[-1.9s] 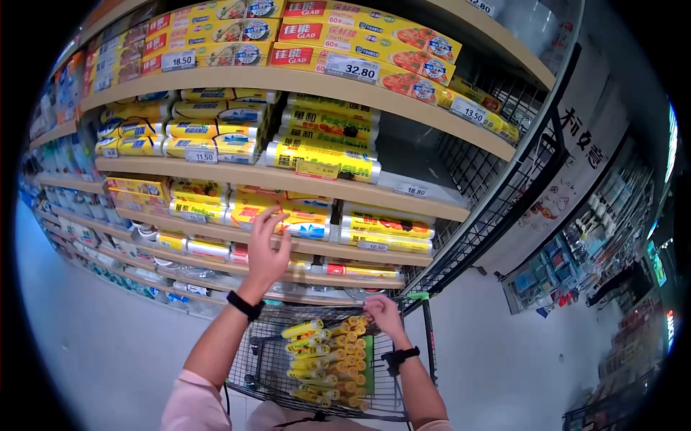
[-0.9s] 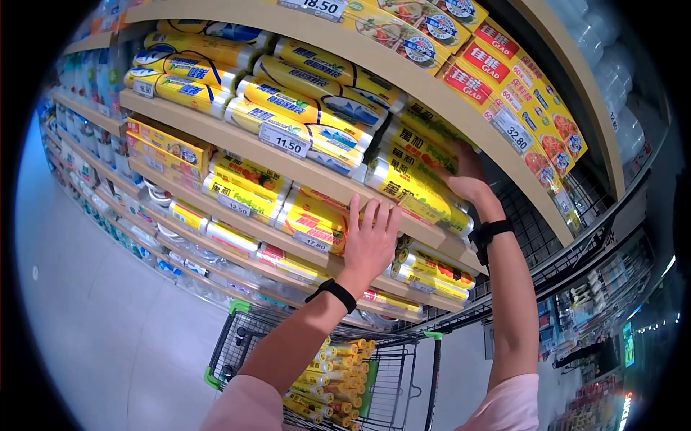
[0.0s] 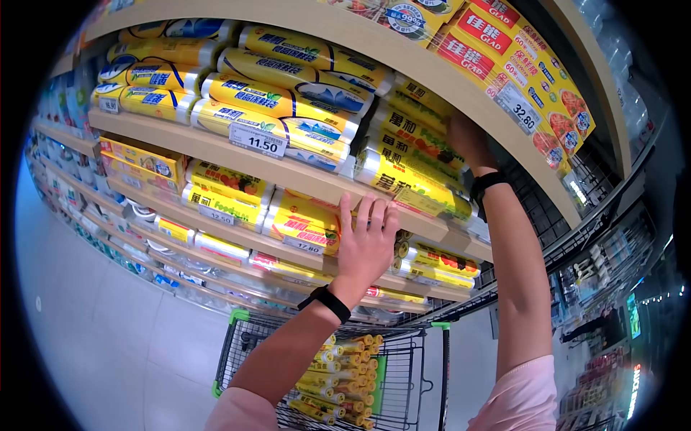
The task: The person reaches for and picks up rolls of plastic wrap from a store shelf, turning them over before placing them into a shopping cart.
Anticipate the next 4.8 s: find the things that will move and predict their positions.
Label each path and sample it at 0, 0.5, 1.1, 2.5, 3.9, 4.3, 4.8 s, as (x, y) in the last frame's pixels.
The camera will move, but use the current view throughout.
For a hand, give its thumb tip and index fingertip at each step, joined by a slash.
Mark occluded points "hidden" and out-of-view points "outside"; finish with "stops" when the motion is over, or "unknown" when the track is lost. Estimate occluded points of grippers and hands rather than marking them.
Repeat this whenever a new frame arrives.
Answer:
yellow plastic wrap roll: (423, 110) (422, 134) (464, 270) (447, 411) (409, 409) (374, 416) (357, 410)
left hand: (386, 233)/(390, 208) (383, 234)/(389, 207) (411, 285)/(414, 245) (459, 427)/(460, 412) (407, 415)/(395, 398) (313, 416)/(329, 409) outside
right hand: (444, 122)/(453, 102) (450, 166)/(457, 140) (465, 310)/(487, 279) (417, 425)/(429, 402) (420, 422)/(430, 396) (417, 424)/(423, 402) (372, 406)/(377, 399)

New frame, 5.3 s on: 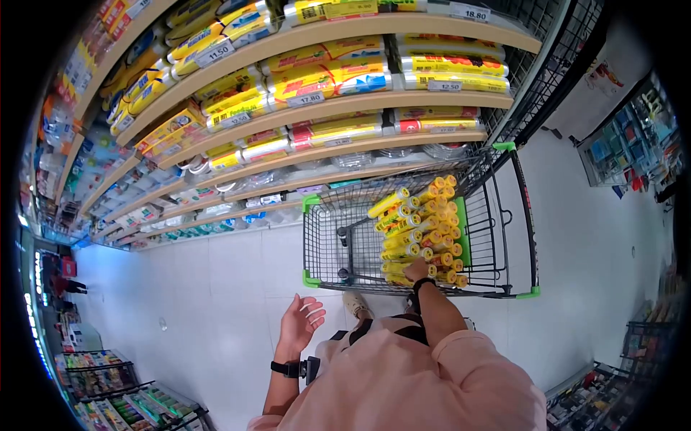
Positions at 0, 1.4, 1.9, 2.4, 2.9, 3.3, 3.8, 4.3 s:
left hand: (295, 295)/(312, 301) (282, 208)/(286, 194) (325, 44)/(314, 22) (344, 37)/(332, 18) stops
right hand: (404, 267)/(417, 261) (408, 152)/(408, 147) (389, 25)/(384, 6) outside outside outside outside outside

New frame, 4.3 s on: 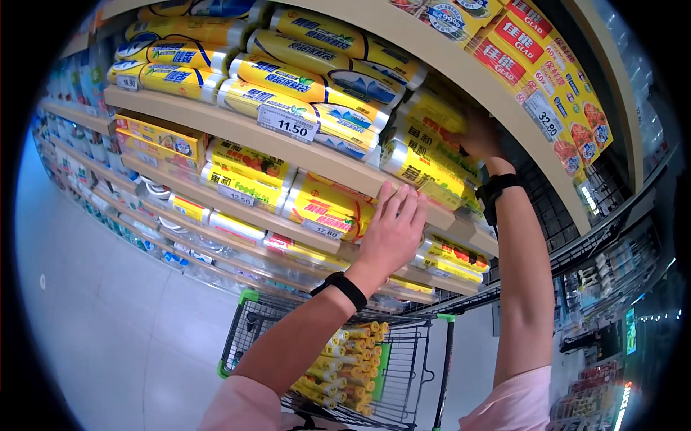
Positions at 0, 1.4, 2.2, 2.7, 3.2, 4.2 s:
yellow plastic wrap roll: (443, 116) (248, 319) (255, 332) (286, 356) (295, 372) (305, 354)
left hand: (416, 224)/(421, 196) (205, 393)/(191, 366) (158, 345)/(189, 343) (232, 367)/(258, 384) (254, 385)/(262, 384) (304, 388)/(298, 382)
right hand: (445, 134)/(460, 99) (278, 395)/(299, 364) (297, 416)/(310, 383) (309, 430)/(327, 392) (350, 389)/(356, 378) (318, 358)/(327, 348)

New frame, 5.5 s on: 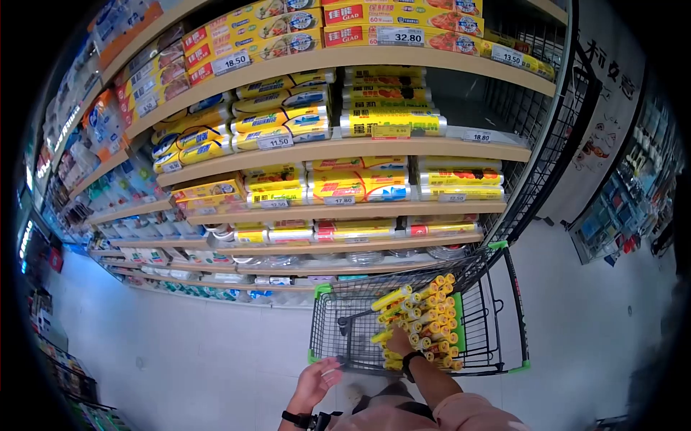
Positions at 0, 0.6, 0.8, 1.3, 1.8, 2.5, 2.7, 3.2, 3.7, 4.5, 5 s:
yellow plastic wrap roll: (393, 125) (393, 125) (393, 125) (393, 125) (384, 126) (391, 124) (393, 124) (394, 101) (388, 164) (355, 317) (369, 328)
left hand: (323, 362)/(332, 360) (301, 342)/(315, 345) (301, 315)/(316, 322) (367, 177)/(364, 154) (378, 163)/(375, 139) (351, 131)/(332, 119) (354, 128)/(336, 121) (359, 94)/(333, 91) (318, 171)/(317, 162) (320, 344)/(328, 340) (372, 348)/(347, 330)
right hand: (388, 343)/(391, 329) (392, 338)/(394, 330) (407, 314)/(407, 308) (430, 150)/(429, 137) (399, 121)/(402, 114) (440, 115)/(454, 120) (443, 114)/(454, 129) (448, 102)/(448, 111) (449, 164)/(452, 135) (358, 303)/(368, 277) (365, 345)/(382, 310)

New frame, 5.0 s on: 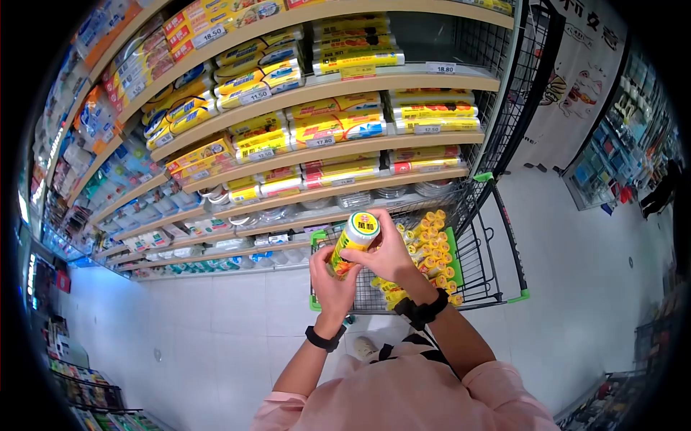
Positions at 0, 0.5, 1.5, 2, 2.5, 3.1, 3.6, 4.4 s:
yellow plastic wrap roll: (353, 244) (398, 229) (419, 256) (379, 242) (373, 256) (381, 249) hidden hidden
left hand: (358, 265)/(332, 247) (396, 234)/(387, 221) (412, 274)/(409, 253) (361, 264)/(357, 259) (346, 265)/(341, 260) (371, 245)/(367, 240) (349, 128)/(345, 118) (352, 103)/(339, 79)
right hand: (345, 252)/(359, 218) (430, 256)/(421, 237) (422, 258)/(425, 249) (380, 246)/(391, 235) (386, 256)/(388, 249) (394, 250)/(396, 243) (426, 189)/(424, 187) (362, 62)/(362, 51)

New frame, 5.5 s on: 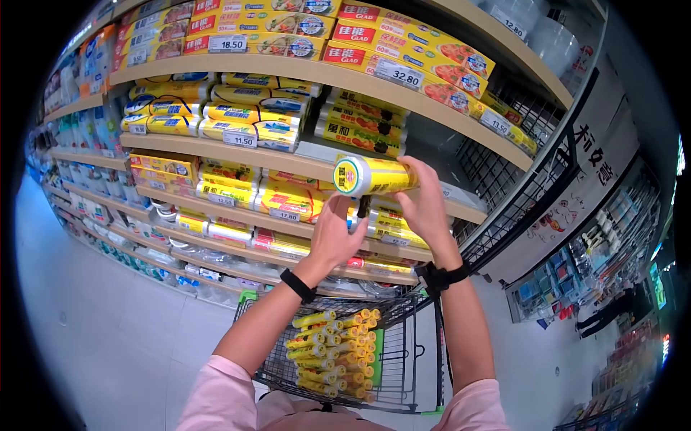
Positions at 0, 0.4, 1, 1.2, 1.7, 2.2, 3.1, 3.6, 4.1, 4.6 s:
yellow plastic wrap roll: (376, 176) (398, 286) (386, 350) (385, 354) (317, 339) (275, 356) (268, 372) (276, 376) (304, 337) (307, 328)
left hand: (366, 220)/(354, 190) (418, 303)/(394, 269) (397, 361)/(403, 333) (360, 367)/(350, 343) (274, 353)/(265, 326) (259, 384)/(244, 354) (221, 363)/(224, 360) (230, 377)/(228, 363) (242, 367)/(243, 362) (265, 344)/(265, 340)
right hand: (394, 193)/(402, 160) (404, 297)/(415, 272) (409, 354)/(413, 329) (415, 348)/(418, 331) (368, 340)/(369, 322) (316, 342)/(307, 333) (314, 372)/(315, 365) (310, 377)/(317, 371) (305, 340)/(317, 331) (305, 330)/(312, 322)

